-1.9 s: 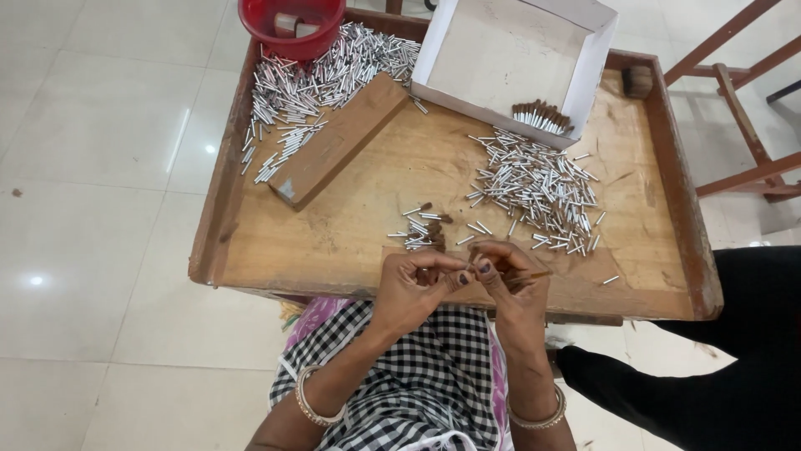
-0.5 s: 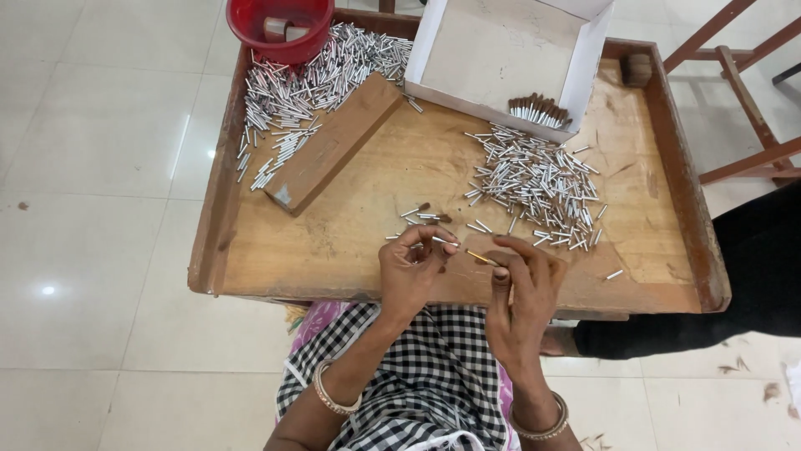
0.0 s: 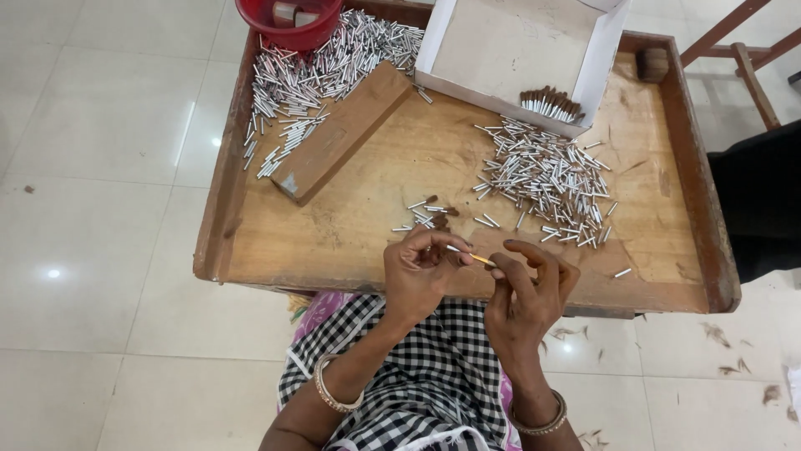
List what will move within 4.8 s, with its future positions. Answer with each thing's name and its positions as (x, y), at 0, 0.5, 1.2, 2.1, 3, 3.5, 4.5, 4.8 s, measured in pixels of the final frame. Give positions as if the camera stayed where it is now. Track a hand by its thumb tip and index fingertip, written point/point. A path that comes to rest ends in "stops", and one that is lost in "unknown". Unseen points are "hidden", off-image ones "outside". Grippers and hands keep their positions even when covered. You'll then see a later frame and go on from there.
thin yellow stick: (484, 261) hidden hidden (490, 253) (538, 276) (494, 278) (487, 255) (481, 258)
small silver ferrule: (456, 251) (479, 261) (467, 258) hidden hidden hidden hidden hidden
small silver ferrule: (483, 223) (483, 223) (483, 223) (455, 237) (475, 262) (468, 256) hidden hidden
small silver ferrule: (492, 220) (492, 220) (492, 220) (492, 220) (492, 220) (492, 220) (446, 237) (450, 244)
left hand: (464, 254)/(465, 248) (477, 271)/(475, 256) (468, 270)/(469, 264) (463, 241)/(461, 237) (470, 270)/(474, 259) (468, 264)/(475, 263) (452, 237)/(452, 235) (458, 247)/(457, 242)
right hand: (503, 267)/(492, 259) (489, 261)/(491, 255) (472, 270)/(476, 273) (503, 260)/(498, 247) (481, 261)/(481, 255) (471, 267)/(477, 262) (506, 260)/(497, 253) (505, 268)/(493, 258)

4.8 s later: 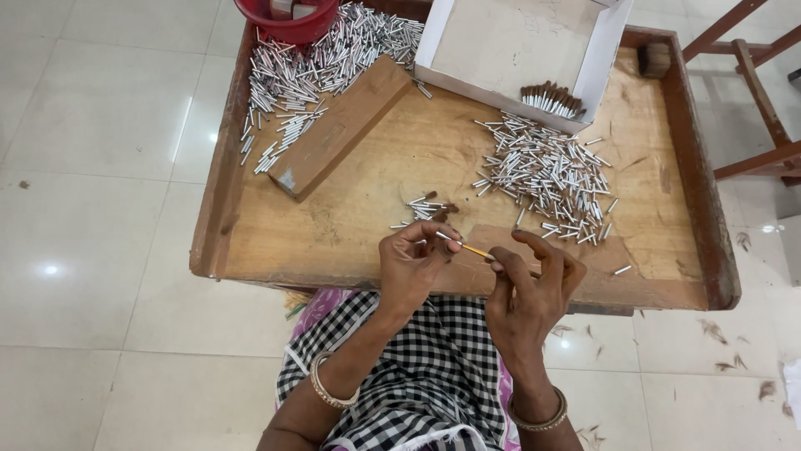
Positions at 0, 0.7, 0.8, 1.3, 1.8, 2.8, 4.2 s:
thin yellow stick: (481, 253) (544, 273) (541, 272) (472, 280) (511, 241) (481, 250) (478, 188)
small silver ferrule: (449, 239) (476, 262) (478, 259) (461, 249) (483, 248) (456, 232) hidden
left hand: (457, 242)/(456, 237) (470, 270)/(475, 261) (470, 264)/(480, 254) (463, 265)/(472, 263) (485, 254)/(475, 232) (459, 237)/(464, 234) (424, 225)/(428, 214)
right hand: (505, 263)/(493, 253) (485, 258)/(484, 256) (488, 256)/(487, 252) (480, 266)/(481, 266) (488, 246)/(487, 242) (499, 255)/(493, 248) (499, 204)/(488, 185)

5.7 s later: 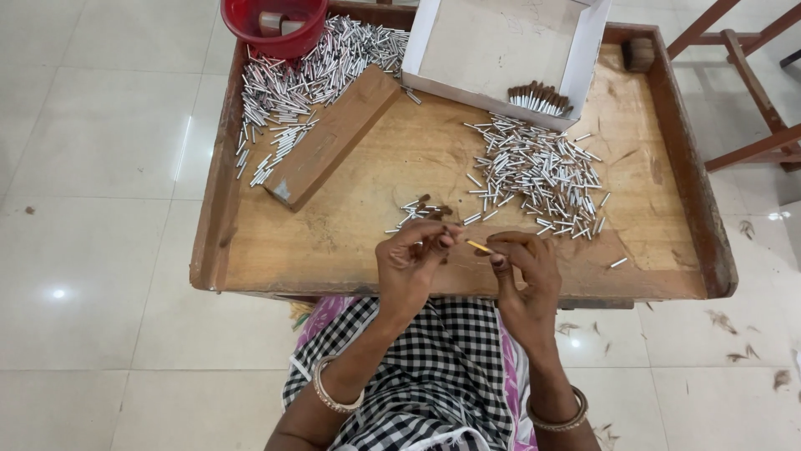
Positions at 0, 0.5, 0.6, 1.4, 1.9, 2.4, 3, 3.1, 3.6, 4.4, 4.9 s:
thin yellow stick: (482, 248) (546, 281) (536, 276) (468, 215) (497, 245) (477, 244) (541, 267) (548, 266) (473, 269) (501, 228) (487, 251)
small silver ferrule: (451, 234) (479, 264) (476, 256) hidden hidden hidden hidden hidden hidden hidden hidden
small silver ferrule: hidden hidden hidden hidden hidden (451, 233) (473, 257) (477, 258) (441, 243) hidden hidden
left hand: (448, 236)/(450, 229) (471, 274)/(483, 261) (472, 268)/(481, 255) (414, 241)/(428, 216) (466, 247)/(474, 229) (460, 234)/(457, 232) (470, 262)/(474, 251) (470, 263)/(478, 256) (448, 249)/(450, 241) (466, 227)/(469, 222) (473, 239)/(471, 236)
right hand: (493, 253)/(488, 243) (489, 258)/(487, 256) (498, 255)/(490, 248) (494, 228)/(482, 210) (499, 243)/(496, 230) (501, 253)/(492, 242) (483, 250)/(482, 248) (486, 252)/(484, 250) (481, 263)/(475, 257) (504, 244)/(505, 232) (506, 258)/(497, 248)

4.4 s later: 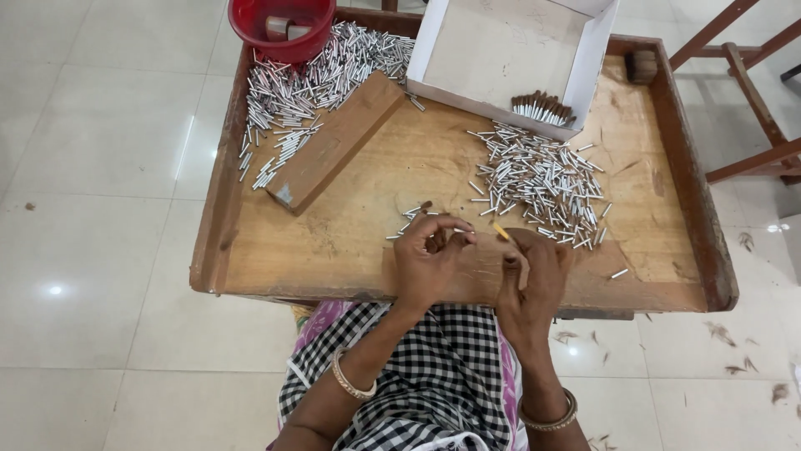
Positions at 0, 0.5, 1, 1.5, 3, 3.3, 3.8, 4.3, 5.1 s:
thin yellow stick: (503, 234) (489, 257) hidden hidden (474, 259) (480, 251) (543, 276) (471, 243) (475, 256)
small silver ferrule: (462, 232) (461, 243) (483, 254) (466, 244) hidden hidden hidden hidden hidden
small silver ferrule: hidden hidden hidden hidden (447, 247) (454, 243) (474, 260) hidden hidden
small silver ferrule: hidden (478, 222) (478, 222) (478, 222) (478, 222) (478, 222) (478, 222) (478, 222) (444, 243)
left hand: (468, 233)/(471, 228) (475, 245)/(473, 242) (478, 260)/(481, 248) (469, 257)/(475, 250) (456, 253)/(453, 250) (450, 248)/(455, 239) (472, 276)/(477, 263) (418, 241)/(427, 227) (451, 246)/(447, 242)
right hand: (506, 250)/(508, 239) (508, 265)/(499, 254) (493, 253)/(491, 242) (497, 255)/(492, 241) (500, 271)/(489, 258) (487, 261)/(484, 250) (499, 262)/(488, 255) (484, 251)/(481, 239) (502, 267)/(493, 257)

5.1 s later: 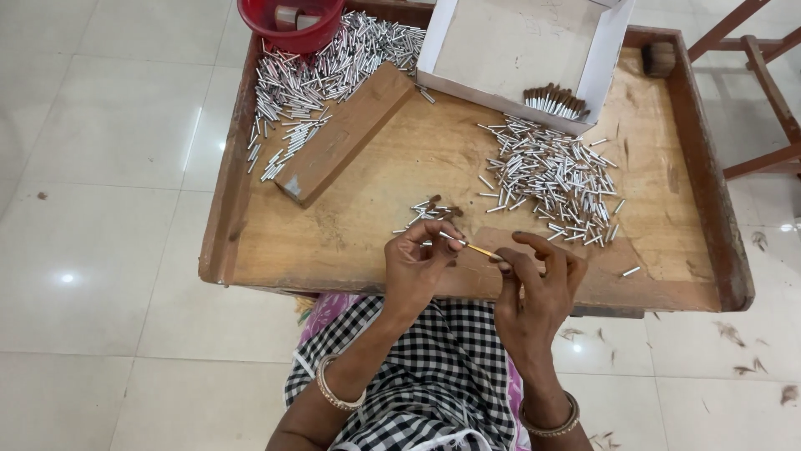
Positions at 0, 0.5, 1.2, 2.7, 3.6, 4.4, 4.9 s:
thin yellow stick: (483, 252) (482, 266) (480, 284) (493, 233) (495, 266) (493, 227) (476, 253)
small silver ferrule: (452, 238) (480, 256) (464, 252) hidden hidden hidden hidden
left hand: (458, 242)/(455, 237) (474, 260)/(475, 247) (468, 265)/(474, 266) (464, 229)/(468, 224) (470, 247)/(477, 248) (451, 246)/(452, 226) (456, 245)/(453, 240)
right hand: (510, 263)/(501, 253) (487, 257)/(488, 246) (477, 265)/(477, 263) (507, 244)/(505, 235) (478, 253)/(479, 253) (496, 249)/(494, 234) (504, 263)/(493, 252)

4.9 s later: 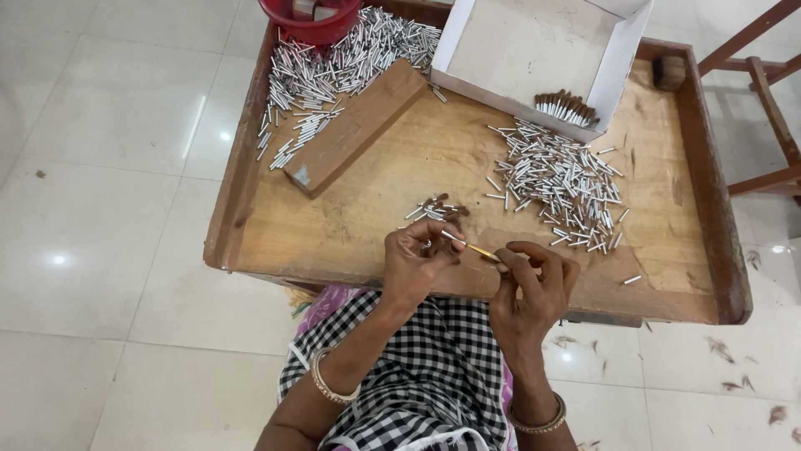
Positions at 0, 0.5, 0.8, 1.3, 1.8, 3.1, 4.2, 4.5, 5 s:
thin yellow stick: (483, 252) (531, 271) (564, 285) (529, 266) (502, 252) (512, 245) (558, 274) (505, 278) (486, 180)
small silver ferrule: (453, 238) (478, 247) (486, 269) (476, 246) hidden hidden hidden hidden hidden
small silver ferrule: hidden hidden hidden hidden hidden (468, 227) (494, 262) (480, 255) hidden
left hand: (463, 243)/(460, 237) (468, 251)/(475, 239) (484, 276)/(490, 265) (471, 257)/(479, 258) (429, 235)/(443, 218) (477, 237)/(476, 230) (484, 271)/(496, 258) (480, 260)/(487, 261) (443, 227)/(452, 203)
right hand: (509, 263)/(500, 251) (499, 257)/(494, 251) (493, 261)/(493, 261) (493, 263)/(491, 253) (519, 270)/(515, 252) (533, 256)/(526, 247) (507, 258)/(502, 255) (485, 266)/(485, 266) (496, 202)/(498, 196)

